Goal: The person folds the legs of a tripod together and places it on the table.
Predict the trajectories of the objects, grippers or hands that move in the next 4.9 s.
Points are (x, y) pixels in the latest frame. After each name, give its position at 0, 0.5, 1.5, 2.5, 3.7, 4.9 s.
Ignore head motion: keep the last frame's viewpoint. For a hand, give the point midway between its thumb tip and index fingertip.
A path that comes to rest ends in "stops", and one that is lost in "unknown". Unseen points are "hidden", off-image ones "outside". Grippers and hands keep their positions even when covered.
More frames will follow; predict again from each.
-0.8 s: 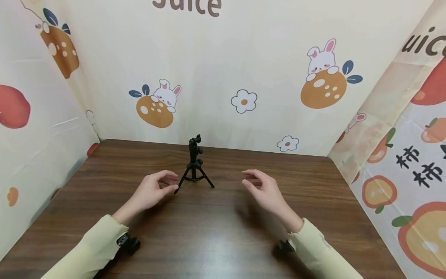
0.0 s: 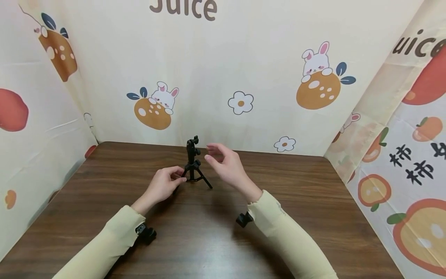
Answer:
right hand: (205, 151) (195, 144) (189, 145) (188, 145) (197, 181) (194, 181)

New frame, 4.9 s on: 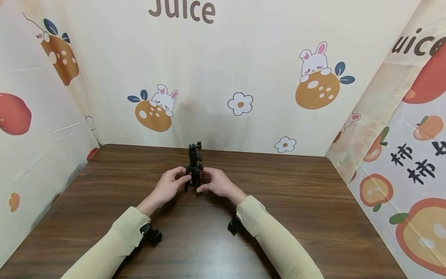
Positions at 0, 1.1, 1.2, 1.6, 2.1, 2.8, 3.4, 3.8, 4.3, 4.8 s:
left hand: (189, 178) (190, 176) (190, 175) (187, 182) (193, 185) (193, 186) (192, 187) (193, 191) stops
right hand: (194, 182) (197, 182) (198, 182) (201, 184) (199, 192) (194, 192) (194, 193) (195, 193) (199, 191) (200, 195)

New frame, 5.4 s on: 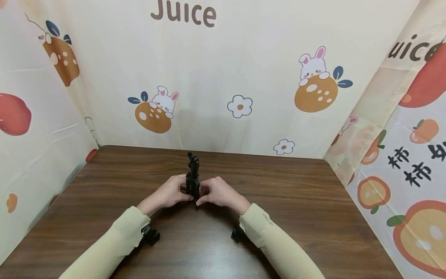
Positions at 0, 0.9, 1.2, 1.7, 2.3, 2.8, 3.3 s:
small black tripod: (193, 179) (194, 177) (195, 178) (198, 174) (205, 177) (211, 178) (221, 183)
left hand: (195, 195) (193, 195) (192, 197) (191, 197) (185, 189) (186, 182) (195, 183)
right hand: (196, 202) (193, 195) (196, 193) (208, 160) (225, 159) (239, 172) (246, 183)

